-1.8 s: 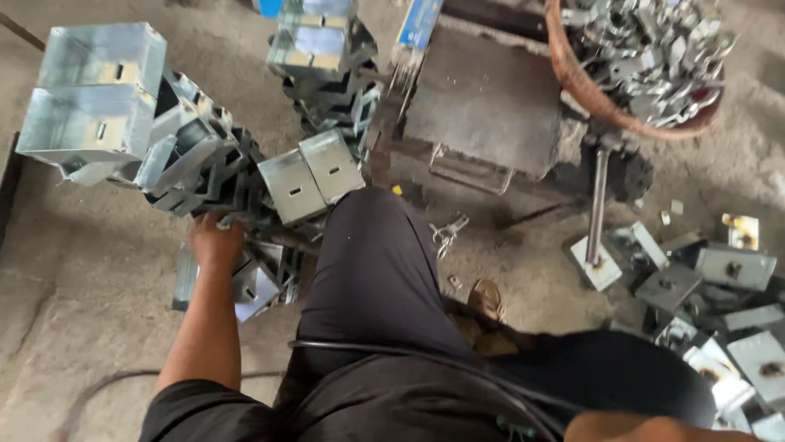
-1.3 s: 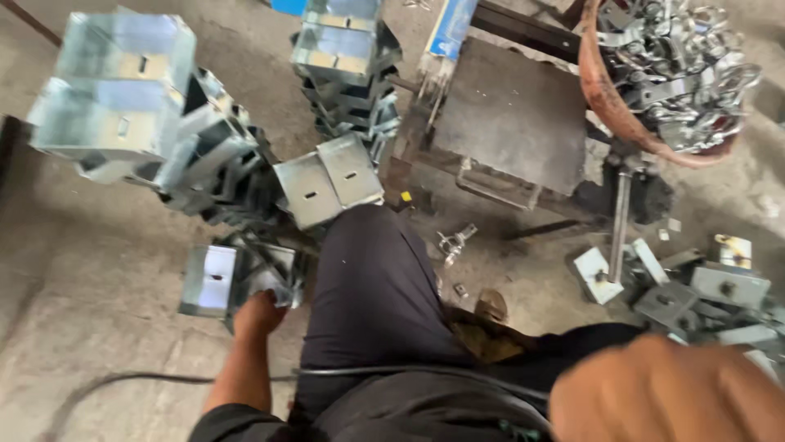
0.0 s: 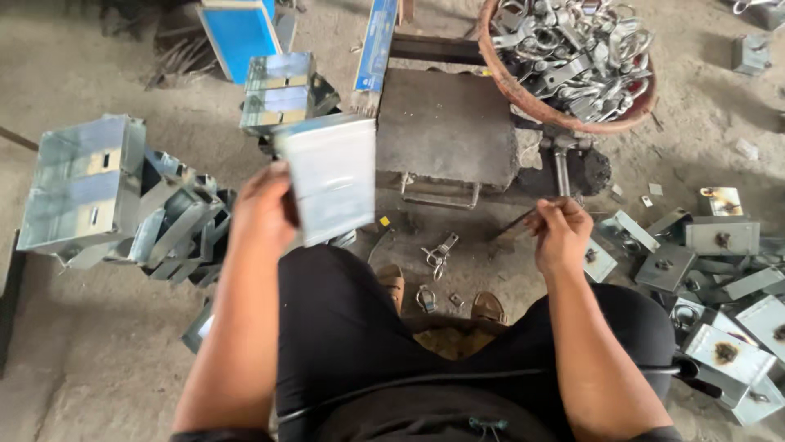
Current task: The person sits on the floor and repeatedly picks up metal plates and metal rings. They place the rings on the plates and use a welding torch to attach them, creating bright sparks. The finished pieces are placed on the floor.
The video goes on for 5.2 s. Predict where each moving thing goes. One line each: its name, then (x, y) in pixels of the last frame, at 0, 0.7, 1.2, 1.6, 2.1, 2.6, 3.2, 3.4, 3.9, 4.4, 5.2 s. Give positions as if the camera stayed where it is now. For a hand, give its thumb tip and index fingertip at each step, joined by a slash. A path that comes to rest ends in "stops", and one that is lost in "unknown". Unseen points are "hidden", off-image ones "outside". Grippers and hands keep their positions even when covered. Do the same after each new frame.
slotted rectangular metal tray plate: (331, 178) (463, 191) (467, 178) (467, 178) (467, 178) (467, 178) (467, 178) (467, 178) (467, 178) (467, 178) (458, 185)
metal ring with hinged tab: hidden hidden hidden hidden (537, 227) (537, 265) (451, 157) (456, 168) (460, 164) (459, 166) (449, 175)
metal-handled hammer: (562, 168) (562, 168) (562, 168) (562, 168) (562, 168) (562, 168) (567, 178) (565, 180) (561, 183) (515, 215) (507, 215)
left hand: (287, 177)/(294, 169) (417, 196)/(429, 198) (513, 154)/(511, 138) (610, 64)/(605, 69) (551, 207)/(551, 200) (535, 293)/(528, 268) (451, 136)/(451, 139) (457, 142)/(455, 143) (465, 139)/(461, 136) (462, 142)/(461, 138) (442, 152)/(442, 140)
right hand: (542, 203)/(544, 209) (541, 211)/(539, 215) (518, 226)/(516, 227) (533, 214)/(530, 214) (593, 222)/(574, 197) (544, 225)/(536, 218) (561, 213)/(580, 207) (561, 218)/(581, 197) (564, 232)/(561, 241) (527, 260)/(539, 241) (519, 255)/(528, 250)

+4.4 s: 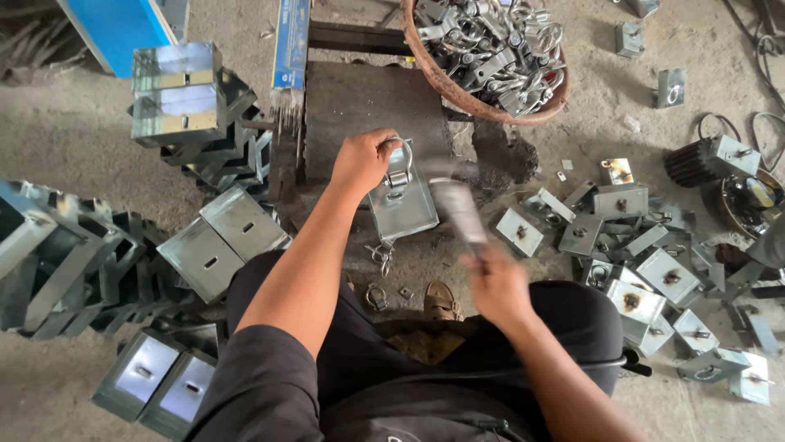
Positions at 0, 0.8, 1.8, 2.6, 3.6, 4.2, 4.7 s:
slotted rectangular metal tray plate: (402, 198) (398, 188) (390, 147) (396, 145) (398, 135) (395, 138) (391, 136)
metal-handled hammer: (459, 215) (450, 213) (506, 184) stops
black welding electrode holder with cable: (635, 363) (635, 363) (635, 363) (608, 354) (537, 170) (463, 181) (448, 186)
left hand: (398, 142)/(397, 138) (377, 153)/(376, 140) (389, 133)/(385, 131) (377, 133)/(384, 129) (380, 131)/(385, 119) (385, 123)/(385, 117) (384, 124)/(383, 119)
right hand: (475, 260)/(484, 239) (465, 253)/(472, 246) (545, 213)/(558, 194) (624, 350)/(594, 337) (530, 178)/(529, 155) (440, 201)/(465, 169) (428, 205)/(456, 173)

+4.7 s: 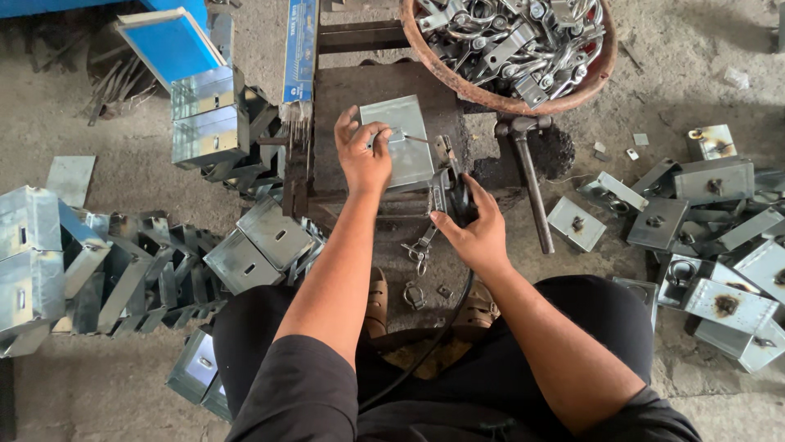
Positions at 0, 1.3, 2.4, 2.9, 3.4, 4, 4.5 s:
slotted rectangular metal tray plate: (395, 141) (399, 145) (393, 141) (408, 169) (466, 197) (468, 203) (440, 151)
metal ring with hinged tab: hidden hidden hidden (405, 194) (456, 222) (460, 231) hidden
black welding electrode holder with cable: (453, 195) (450, 206) (561, 189) (661, 328) (701, 401) (701, 401) hidden
left hand: (388, 129)/(385, 124) (383, 131)/(384, 121) (426, 176)/(361, 164) (362, 216)/(443, 218) (405, 245)/(485, 242) (408, 250)/(474, 247) (405, 170)/(402, 152)
right hand: (435, 215)/(467, 176) (429, 220)/(458, 175) (545, 197)/(568, 160) (691, 315)/(665, 311) (502, 329)/(515, 300) (446, 281)/(445, 252) (710, 344)/(752, 334)

